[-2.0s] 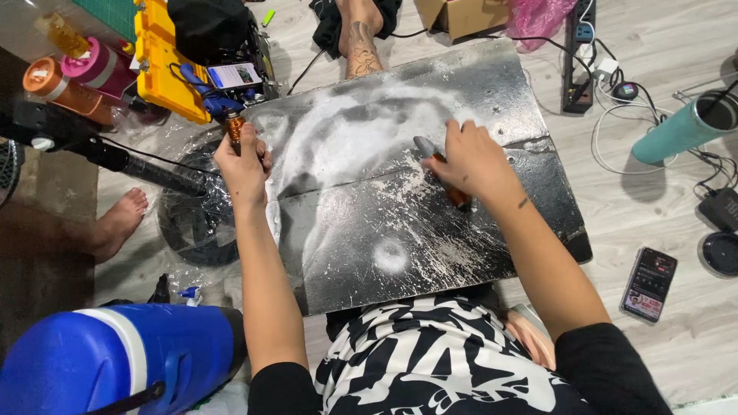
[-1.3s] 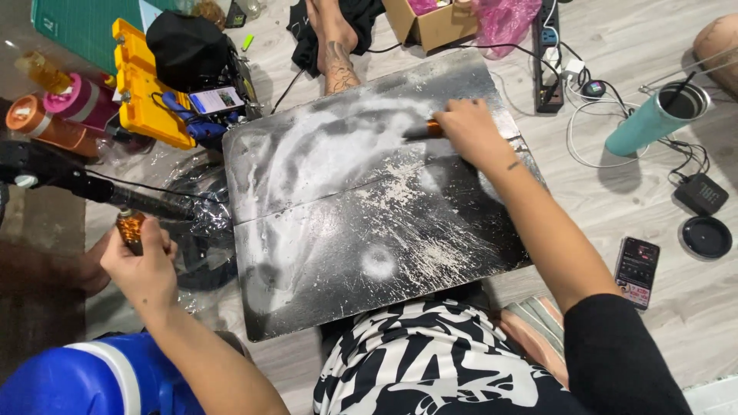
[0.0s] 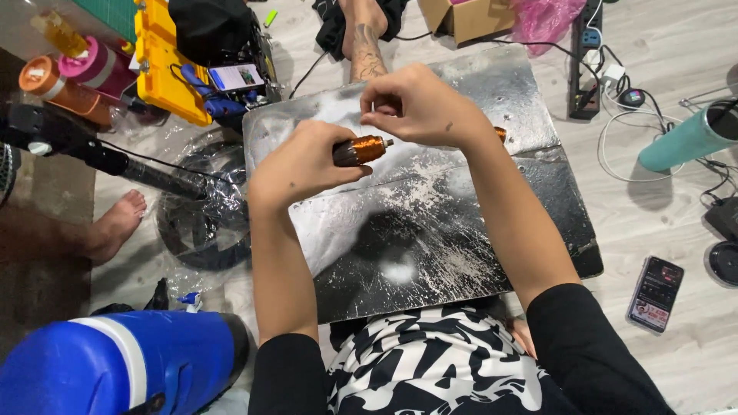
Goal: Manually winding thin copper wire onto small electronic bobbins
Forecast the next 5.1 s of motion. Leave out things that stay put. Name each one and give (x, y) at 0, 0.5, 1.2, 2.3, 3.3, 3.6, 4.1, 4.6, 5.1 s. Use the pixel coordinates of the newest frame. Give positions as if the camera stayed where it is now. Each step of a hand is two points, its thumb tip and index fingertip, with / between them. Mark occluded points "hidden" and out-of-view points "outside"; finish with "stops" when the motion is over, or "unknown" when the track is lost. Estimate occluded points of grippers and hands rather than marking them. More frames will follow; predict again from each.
dark bobbin with copper coil and metal tip: (357, 151) (336, 114) (338, 108) (364, 153) (347, 117) (343, 109) (337, 102) (321, 84) (300, 81)
left hand: (358, 175)/(353, 157) (347, 139)/(334, 129) (348, 131)/(335, 128) (365, 176)/(360, 164) (358, 139)/(342, 141) (355, 127)/(346, 129) (360, 111)/(356, 112) (348, 87)/(346, 90) (322, 70)/(321, 78)
right hand: (367, 125)/(369, 118) (368, 134)/(361, 129) (368, 129)/(371, 129) (373, 119)/(375, 115) (374, 135)/(376, 135) (372, 131)/(370, 129) (370, 121)/(371, 120) (370, 136)/(370, 100) (394, 107)/(382, 99)

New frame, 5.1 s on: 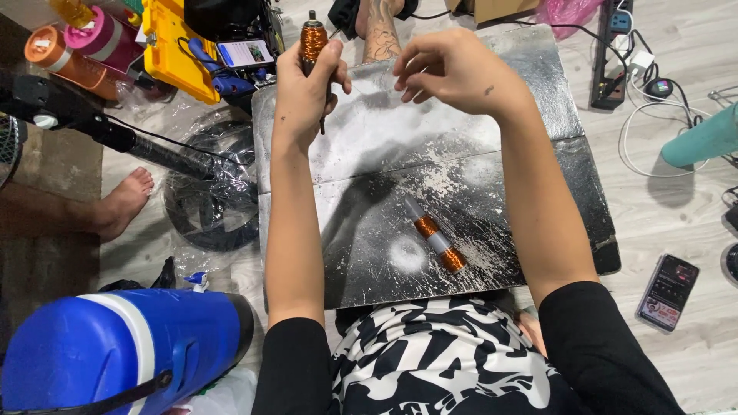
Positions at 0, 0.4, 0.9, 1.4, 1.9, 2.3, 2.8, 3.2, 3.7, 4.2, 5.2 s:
dark bobbin with copper coil and metal tip: (314, 55) (298, 51) (318, 55) (391, 84) (360, 68) (318, 53) (288, 51) stops
left hand: (337, 43)/(336, 52) (320, 38)/(323, 40) (336, 42)/(341, 57) (405, 66)/(410, 78) (378, 53)/(379, 66) (326, 34)/(332, 51) (294, 31)/(303, 48) (296, 32)/(304, 47) (295, 32)/(302, 48) (294, 33)/(301, 49) (302, 35)/(304, 53)
right hand: (413, 87)/(400, 77) (445, 45)/(433, 46) (443, 10)/outside outside outside outside (518, 29)/outside outside outside outside outside

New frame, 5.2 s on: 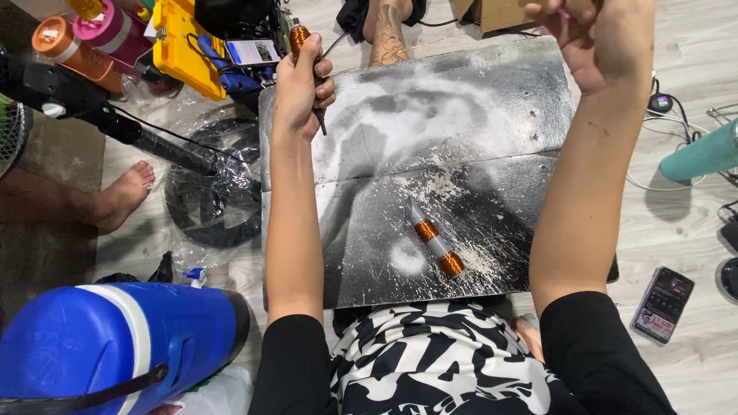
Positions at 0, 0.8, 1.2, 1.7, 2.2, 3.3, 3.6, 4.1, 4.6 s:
dark bobbin with copper coil and metal tip: (303, 55) (308, 56) (307, 57) (306, 57) (305, 58) (300, 59) (267, 59) (209, 96) (308, 91)
left hand: (315, 38)/(315, 56) (319, 39)/(320, 56) (318, 39)/(320, 55) (317, 38)/(319, 57) (318, 41)/(318, 59) (310, 44)/(319, 60) (283, 47)/(289, 63) (223, 83)/(228, 95) (330, 75)/(328, 93)
right hand: outside/(594, 11) outside/(584, 13) outside outside/(581, 15) outside outside/(573, 18) (548, 29)/(542, 45) (502, 104)/(521, 114) (434, 111)/(424, 85)

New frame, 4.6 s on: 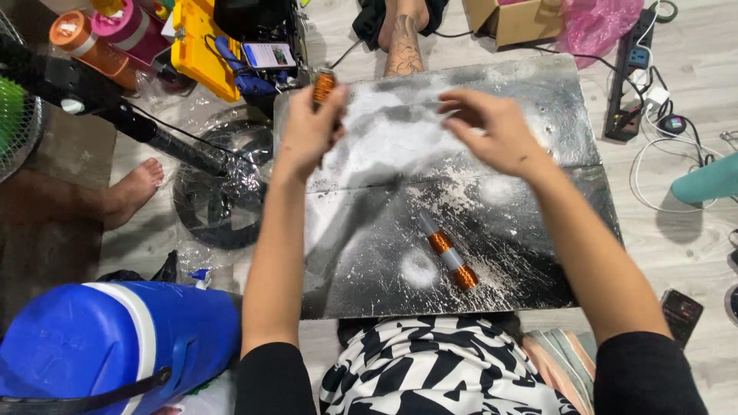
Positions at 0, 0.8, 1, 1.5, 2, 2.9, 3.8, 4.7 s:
dark bobbin with copper coil and metal tip: (323, 98) (409, 178) (418, 188) (399, 174) (388, 142) (393, 165) (399, 200) (410, 185)
left hand: (345, 83)/(342, 100) (410, 193)/(411, 200) (417, 203)/(403, 212) (394, 196)/(389, 191) (391, 166)/(379, 164) (395, 185)/(388, 190) (397, 213)/(385, 217) (410, 198)/(396, 202)
right hand: (447, 122)/(437, 96) (422, 156)/(418, 159) (424, 160)/(423, 162) (412, 159)/(413, 160) (411, 170)/(406, 172) (417, 165)/(410, 165) (412, 162)/(411, 165) (420, 162)/(419, 165)

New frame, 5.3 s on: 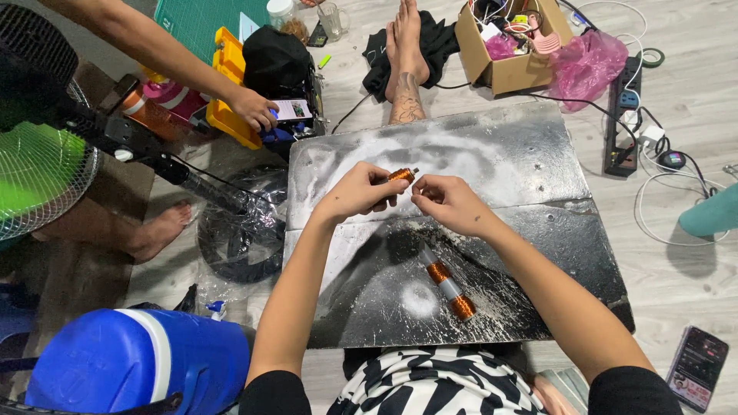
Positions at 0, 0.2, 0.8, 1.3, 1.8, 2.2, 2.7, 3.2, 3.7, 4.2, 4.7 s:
dark bobbin with copper coil and metal tip: (395, 180) (402, 208) (392, 178) (373, 162) (369, 170) (379, 178) (377, 179) (366, 170) (373, 174) stops
left hand: (408, 187)/(395, 204) (410, 220)/(397, 231) (398, 190)/(398, 187) (387, 162)/(386, 172) (388, 176)/(382, 175) (400, 187)/(393, 184) (400, 189)/(393, 182) (389, 178)/(380, 171) (392, 185)/(385, 178) (380, 173)/(376, 184) (382, 178)/(374, 190)
right hand: (419, 198)/(417, 201) (418, 202)/(415, 204) (416, 196)/(413, 195) (417, 189)/(414, 188) (420, 189)/(415, 189) (419, 185)/(413, 185) (417, 180)/(415, 179) (412, 189)/(410, 189) (411, 195)/(403, 188) (417, 207)/(405, 191) (410, 197)/(401, 188)

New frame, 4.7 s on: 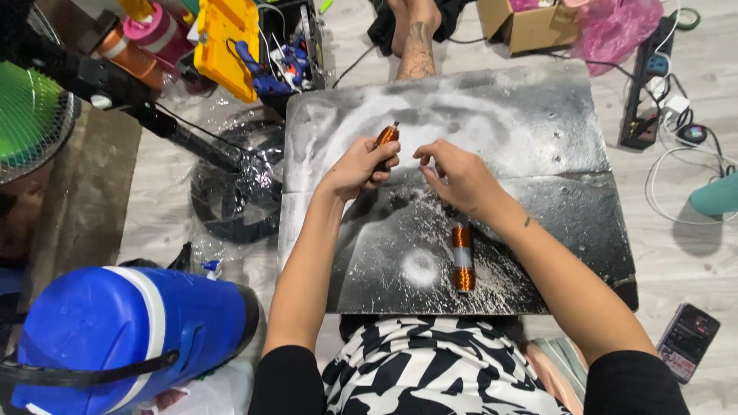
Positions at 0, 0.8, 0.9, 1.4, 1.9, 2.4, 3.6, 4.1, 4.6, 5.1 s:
dark bobbin with copper coil and metal tip: (385, 143) (381, 141) (381, 140) (384, 146) (383, 143) (402, 148) (390, 146) (408, 197) (389, 138) (376, 128)
gray spool with two copper wire bands: (462, 256) (462, 256) (462, 256) (462, 256) (462, 256) (462, 256) (462, 256) (426, 250) (405, 245) (397, 247)
left hand: (398, 144)/(389, 157) (393, 142)/(384, 154) (393, 142)/(384, 154) (400, 147)/(388, 159) (394, 141)/(386, 156) (416, 154)/(406, 166) (391, 158)/(392, 169) (402, 210)/(396, 216) (401, 139)/(397, 154) (391, 128)/(387, 141)
right hand: (427, 167)/(419, 155) (433, 172)/(424, 158) (432, 173)/(423, 156) (428, 169)/(419, 151) (431, 171)/(421, 147) (425, 168)/(423, 164) (417, 165)/(416, 167) (420, 162)/(417, 164) (416, 163)/(414, 159) (390, 240)/(413, 177)

